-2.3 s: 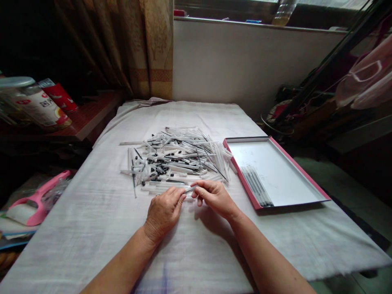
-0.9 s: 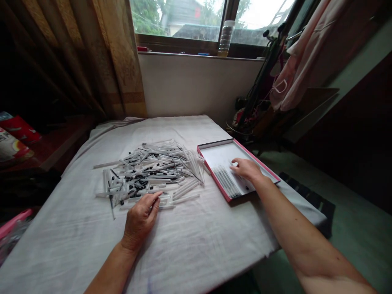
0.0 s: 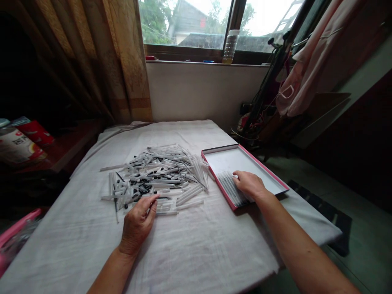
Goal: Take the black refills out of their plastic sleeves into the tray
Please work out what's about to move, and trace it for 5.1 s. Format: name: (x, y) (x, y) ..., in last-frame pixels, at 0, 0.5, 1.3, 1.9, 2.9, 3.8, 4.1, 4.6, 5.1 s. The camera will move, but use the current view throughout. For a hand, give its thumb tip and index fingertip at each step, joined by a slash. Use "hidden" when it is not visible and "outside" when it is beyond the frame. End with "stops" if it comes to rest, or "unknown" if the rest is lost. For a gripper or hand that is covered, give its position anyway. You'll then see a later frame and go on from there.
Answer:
clear pen barrel: hidden hidden hidden hidden (159, 200) (159, 198) (150, 199) (156, 198) (159, 201)
thin black refill: hidden hidden hidden hidden (180, 167) (168, 184) (151, 195) hidden hidden
left hand: (155, 203)/(160, 196) (150, 200)/(154, 197) (150, 201)/(153, 202) (156, 202)/(159, 194) (159, 205)/(163, 196) (157, 204)/(161, 199) (151, 201)/(154, 196) (156, 202)/(158, 197) (160, 204)/(164, 198)
right hand: (234, 178)/(233, 175) (201, 179)/(200, 181) (187, 195)/(185, 194) (176, 189)/(175, 190) (184, 174)/(181, 169) (160, 191)/(160, 190) (153, 189)/(149, 187) (192, 187)/(188, 187) (185, 188)/(186, 189)

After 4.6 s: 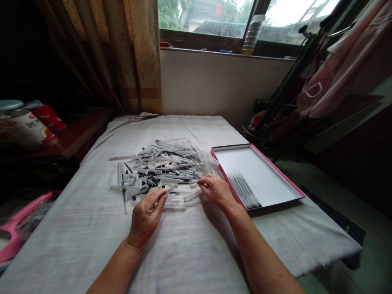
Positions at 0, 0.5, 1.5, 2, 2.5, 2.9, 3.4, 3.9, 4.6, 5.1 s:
clear pen barrel: (165, 192) (168, 195) (153, 187) (157, 189) (163, 194) (167, 192) (156, 194) (173, 199) (177, 199) (179, 201)
small black pen tip: hidden hidden hidden hidden (182, 184) (191, 194) (189, 197) (189, 191) (186, 195) (188, 199)
left hand: (165, 197)/(168, 191) (169, 199)/(173, 193) (154, 189)/(154, 186) (157, 192)/(159, 186) (164, 196)/(168, 190) (166, 197)/(168, 193) (157, 186)/(156, 188) (173, 201)/(174, 199) (174, 203)/(177, 201) (175, 207)/(179, 203)
right hand: (202, 184)/(197, 184) (193, 184)/(194, 185) (172, 185)/(170, 187) (163, 186)/(163, 186) (181, 185)/(179, 185) (189, 191)/(188, 191) (189, 195)/(187, 195) (188, 193)/(186, 189) (187, 196)/(184, 193) (188, 197)/(190, 206)

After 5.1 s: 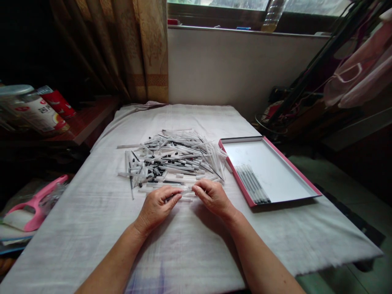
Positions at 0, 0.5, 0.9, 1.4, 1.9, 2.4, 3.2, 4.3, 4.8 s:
clear pen barrel: (184, 191) (184, 192) (185, 192) (183, 192) (184, 190) (184, 192) (180, 194) (170, 185) (175, 187)
left hand: (180, 196)/(184, 193) (179, 196)/(183, 192) (181, 197)/(184, 194) (179, 195)/(182, 192) (179, 196)/(182, 191) (180, 196)/(183, 193) (178, 195)/(182, 192) (174, 185)/(173, 182) (177, 191)/(178, 186)
right hand: (193, 187)/(194, 196) (195, 191)/(192, 189) (193, 187)/(200, 201) (194, 189)/(192, 191) (194, 188)/(193, 191) (194, 189)/(195, 196) (194, 190)/(195, 199) (202, 178)/(200, 178) (199, 173)/(199, 175)

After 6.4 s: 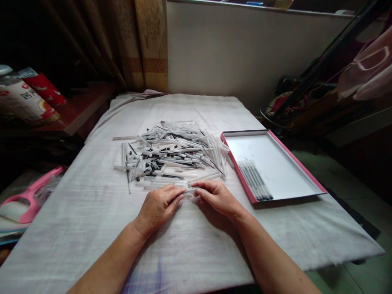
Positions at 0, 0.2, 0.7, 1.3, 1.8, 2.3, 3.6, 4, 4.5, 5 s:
clear pen barrel: (186, 190) (186, 193) (187, 194) (190, 185) (284, 162) (263, 176) (263, 179) stops
left hand: (182, 197)/(189, 191) (181, 198)/(189, 192) (181, 198)/(190, 193) (182, 192)/(187, 185) (178, 189)/(178, 192) (176, 188)/(173, 198) (165, 180)/(164, 192) (162, 177)/(162, 190) stops
right hand: (194, 192)/(189, 188) (193, 194)/(189, 191) (192, 194)/(189, 192) (200, 183)/(200, 180) (305, 141)/(290, 147) (257, 162)/(256, 160) (204, 166)/(204, 168) (200, 166)/(202, 167) (199, 182)/(198, 180) (200, 180)/(197, 178)

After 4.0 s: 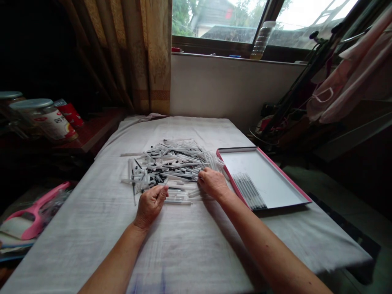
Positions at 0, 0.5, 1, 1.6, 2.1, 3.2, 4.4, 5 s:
clear pen barrel: hidden hidden (198, 192) (210, 187) (211, 189) (209, 189) (209, 186) (197, 199)
thin black refill: hidden hidden hidden hidden (176, 179) (190, 179) (197, 173) hidden
left hand: (167, 187)/(166, 199) (168, 187)/(167, 199) (167, 187)/(167, 199) (169, 188)/(170, 189) (169, 187)/(172, 189) (182, 177)/(182, 180) (183, 168)/(185, 156) (174, 176)/(176, 169)
right hand: (200, 178)/(201, 179) (199, 193)/(198, 191) (200, 191)/(197, 190) (212, 180)/(210, 176) (212, 182)/(209, 179) (207, 187)/(200, 181) (209, 185)/(203, 180) (199, 199)/(199, 199)

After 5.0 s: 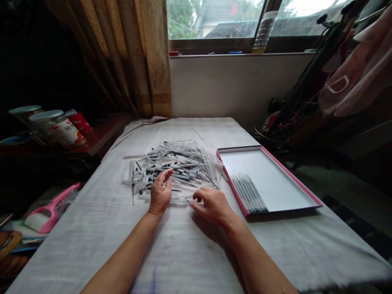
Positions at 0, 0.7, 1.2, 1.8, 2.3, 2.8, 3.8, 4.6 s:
clear pen barrel: (192, 200) (191, 195) (168, 186) (164, 191) (153, 185) (141, 186) (144, 185) (168, 192)
small black pen tip: hidden hidden hidden hidden hidden hidden (161, 176) (178, 190)
left hand: (169, 177)/(172, 170) (183, 191)/(185, 188) (170, 187)/(174, 182) (164, 195)/(169, 187) (153, 187)/(155, 182) (143, 180)/(145, 181) (148, 184)/(151, 182) (163, 198)/(168, 192)
right hand: (194, 200)/(195, 201) (200, 179)/(201, 180) (207, 176)/(206, 174) (191, 189)/(186, 189) (188, 183)/(185, 184) (194, 182)/(192, 184) (161, 177)/(161, 178) (178, 191)/(176, 191)

